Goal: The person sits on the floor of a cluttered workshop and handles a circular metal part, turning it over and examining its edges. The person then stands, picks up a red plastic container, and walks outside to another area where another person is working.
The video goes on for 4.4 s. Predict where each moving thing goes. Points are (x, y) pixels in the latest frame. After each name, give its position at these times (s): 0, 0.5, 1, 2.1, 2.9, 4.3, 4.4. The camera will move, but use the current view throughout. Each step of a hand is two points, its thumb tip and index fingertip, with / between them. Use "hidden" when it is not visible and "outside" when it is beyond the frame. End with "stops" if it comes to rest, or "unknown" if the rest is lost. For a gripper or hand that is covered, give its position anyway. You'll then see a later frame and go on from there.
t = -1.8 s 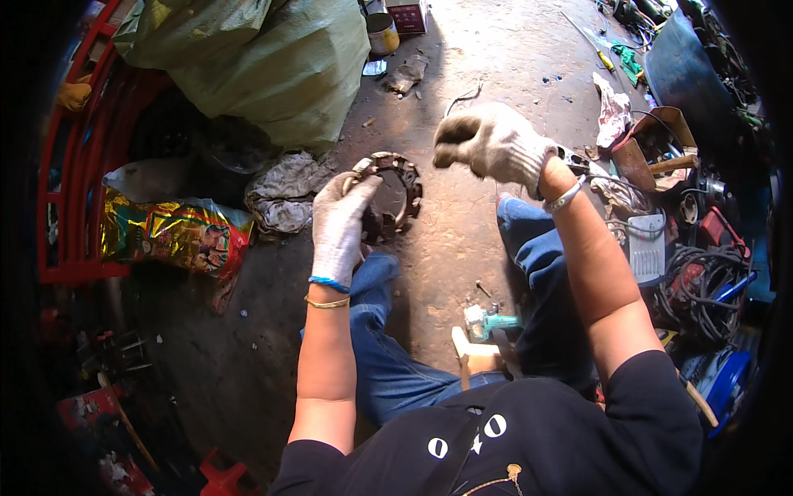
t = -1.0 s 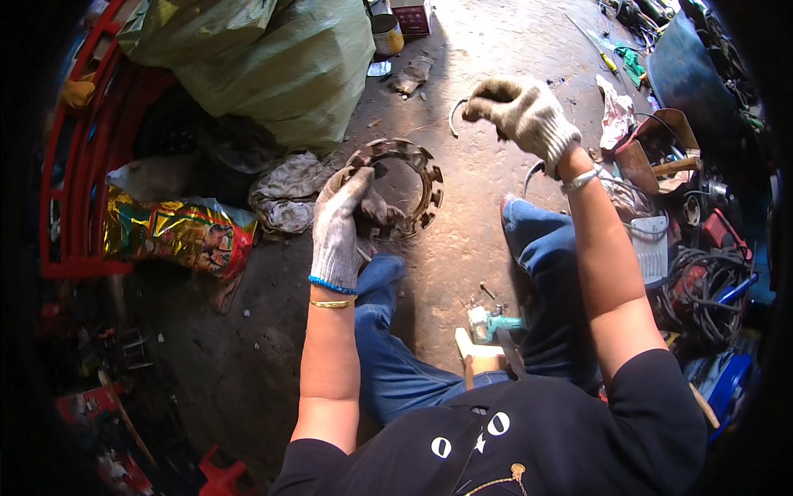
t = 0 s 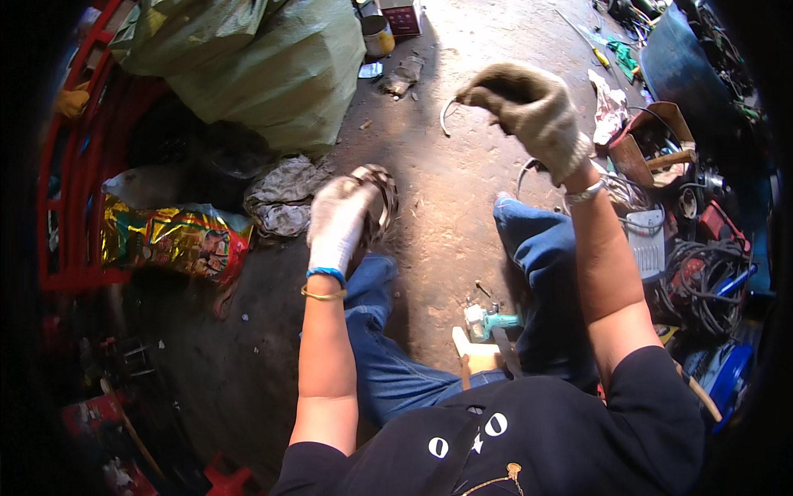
notched metal stator ring: (375, 202) (397, 197) (390, 199) (421, 212) (360, 186) (389, 197) (416, 207)
thin copper wire: hidden hidden hidden hidden (409, 130) (428, 136) (429, 136)
left hand: (369, 188)/(370, 192) (376, 176)/(377, 171) (378, 181)/(378, 177) (410, 213)/(411, 202) (346, 172)/(348, 171) (376, 185)/(376, 176) (403, 203)/(403, 191)
right hand: (472, 90)/(468, 87) (491, 109)/(480, 79) (421, 173)/(426, 169) (431, 107)/(434, 111) (468, 106)/(456, 119) (442, 127)/(448, 126) (440, 107)/(445, 103)

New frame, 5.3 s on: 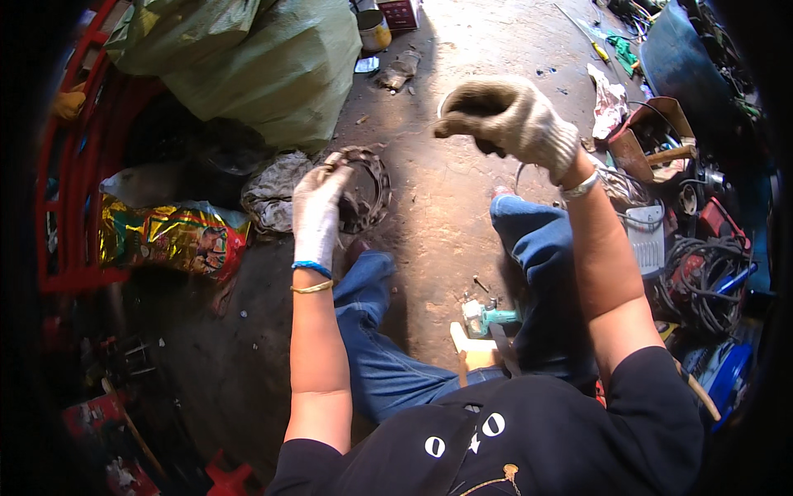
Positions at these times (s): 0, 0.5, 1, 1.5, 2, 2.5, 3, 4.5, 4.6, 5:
notched metal stator ring: (357, 190) (381, 189) (415, 195) (414, 202) (408, 208) (363, 181) (384, 189) stops
thin copper wire: hidden hidden (416, 168) (417, 155) (413, 136) (409, 120) hidden hidden hidden hidden
left hand: (347, 169)/(348, 169) (368, 171)/(368, 168) (401, 206)/(401, 188) (396, 208)/(397, 196) (392, 205)/(394, 195) (325, 164)/(328, 163) (370, 176)/(371, 168) (371, 174)/(375, 175) (365, 169)/(373, 170) (362, 170)/(380, 150)
right hand: (443, 126)/(445, 121) (434, 140)/(413, 106) (417, 143)/(418, 142) (425, 123)/(426, 118) (451, 77)/(455, 78) (470, 106)/(472, 100) (415, 159)/(406, 139) (445, 101)/(446, 102) (453, 97)/(453, 98) (443, 129)/(420, 82)

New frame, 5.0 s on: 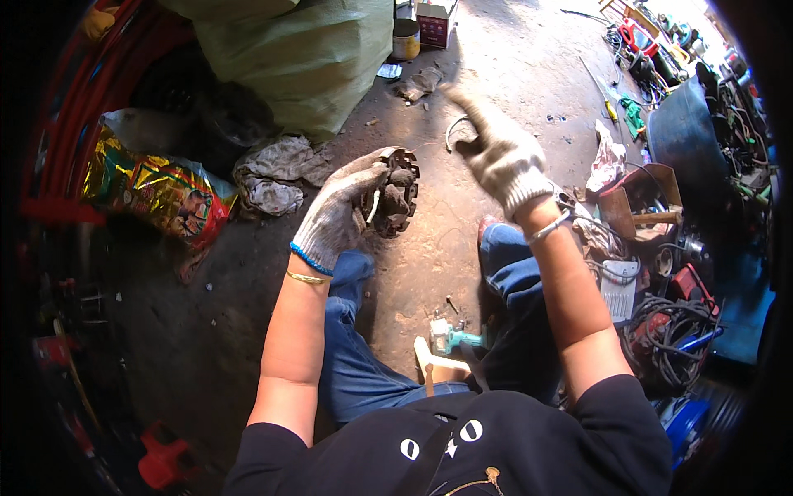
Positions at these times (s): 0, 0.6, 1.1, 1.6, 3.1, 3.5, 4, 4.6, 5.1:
notched metal stator ring: (392, 192) (401, 180) (435, 131) (388, 152) (366, 162) (381, 168) (381, 180) stops
left hand: (382, 168)/(401, 153) (348, 144)/(397, 135) (442, 185)/(419, 129) (377, 144)/(368, 120) (354, 148)/(353, 144) (359, 149)/(360, 142) (368, 157)/(368, 152) (356, 153)/(356, 152) (356, 154)/(358, 160)
right hand: (461, 149)/(453, 101) (446, 147)/(438, 131) (466, 92)/(464, 84) (442, 116)/(443, 105) (492, 128)/(492, 131) (435, 164)/(421, 144) (451, 137)/(451, 141) (424, 156)/(409, 134) (425, 151)/(431, 143)

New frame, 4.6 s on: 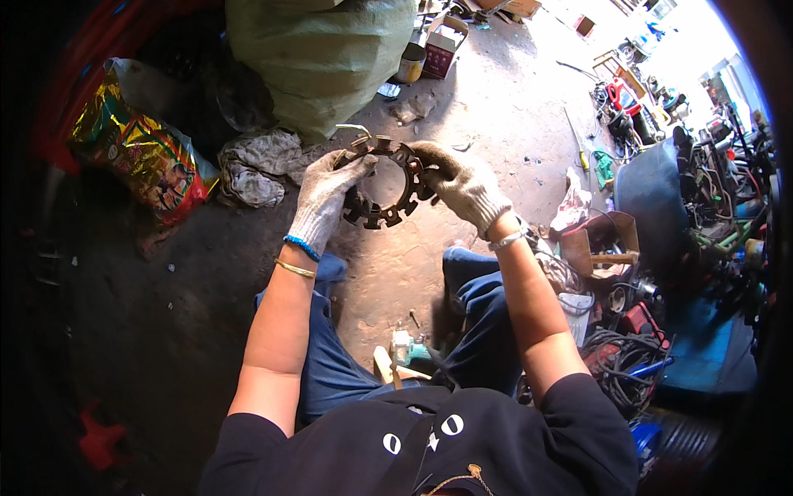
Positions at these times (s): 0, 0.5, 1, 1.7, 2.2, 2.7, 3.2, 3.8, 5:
notched metal stator ring: (383, 184) (381, 186) (334, 168) (329, 170) (322, 165) (323, 163) (370, 182) (369, 178) (376, 189)
left hand: (369, 158)/(367, 157) (367, 159)/(367, 165) (328, 150)/(334, 145) (322, 145)/(318, 136) (314, 141)/(318, 140) (314, 141)/(324, 140) (349, 155)/(350, 156) (349, 149)/(350, 153) (362, 162)/(365, 164)
right hand: (424, 173)/(414, 151) (429, 169)/(434, 163) (424, 178)/(423, 185) (409, 185)/(402, 179) (403, 174)/(399, 164) (414, 173)/(406, 163) (428, 163)/(428, 148) (436, 169)/(433, 165) (456, 168)/(451, 149)

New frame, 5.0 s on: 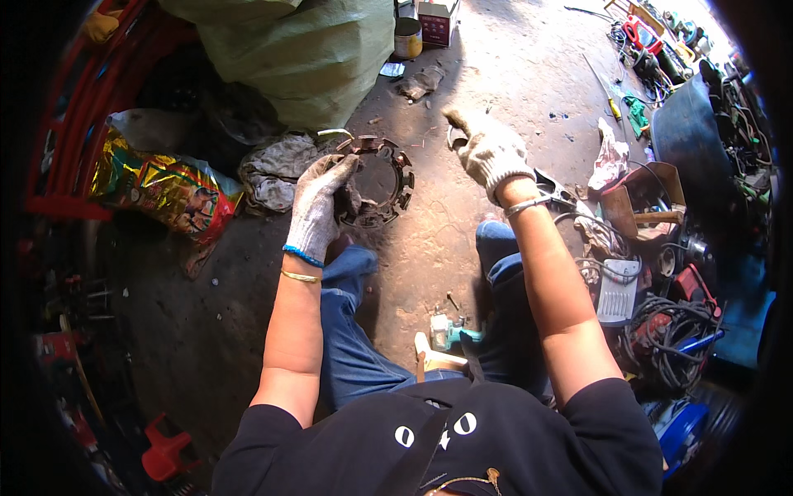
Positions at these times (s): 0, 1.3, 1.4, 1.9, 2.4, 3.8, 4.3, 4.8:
notched metal stator ring: (370, 181) (379, 184) (358, 164) (394, 190) (374, 179) (364, 170) (380, 179) (369, 176)
thin copper wire: hidden (424, 158) (406, 145) hidden hidden hidden hidden hidden
left hand: (349, 157)/(354, 158) (345, 155)/(353, 155) (323, 146)/(333, 144) (370, 166)/(373, 163) (345, 156)/(350, 153) (332, 147)/(336, 148) (346, 153)/(354, 152) (341, 151)/(347, 151)
right hand: (459, 141)/(450, 122) (438, 157)/(427, 153) (435, 161)/(424, 157) (458, 136)/(453, 131) (424, 158)/(411, 137) (427, 144)/(427, 147) (455, 141)/(458, 141) (425, 163)/(417, 152)

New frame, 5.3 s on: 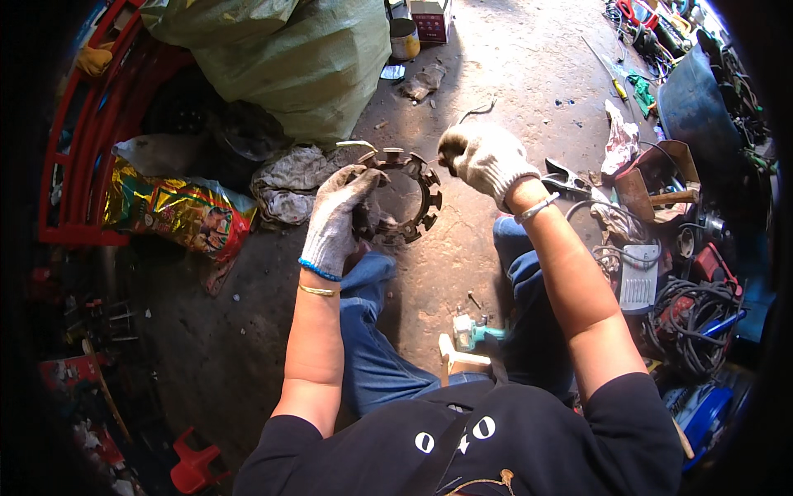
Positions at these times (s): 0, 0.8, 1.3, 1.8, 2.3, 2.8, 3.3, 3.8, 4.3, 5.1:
notched metal stator ring: (398, 195) (379, 185) (371, 179) (400, 193) (393, 195) (372, 183) (374, 183) (357, 179) (394, 192) (393, 190)
thin copper wire: hidden (427, 129) hidden hidden hidden (408, 120) hidden hidden hidden hidden
left hand: (371, 172)/(375, 174) (347, 162)/(354, 158) (333, 159)/(340, 156) (367, 169)/(372, 167) (371, 176)/(371, 169) (340, 163)/(346, 159) (340, 161)/(347, 158) (323, 157)/(329, 155) (371, 167)/(375, 173) (379, 175)/(375, 174)
right hand: (450, 155)/(445, 153) (472, 140)/(454, 107) (427, 164)/(422, 159) (444, 140)/(446, 139) (462, 108)/(454, 112) (448, 128)/(436, 84) (455, 138)/(438, 129) (478, 141)/(455, 133) (476, 137)/(472, 129) (433, 159)/(435, 156)

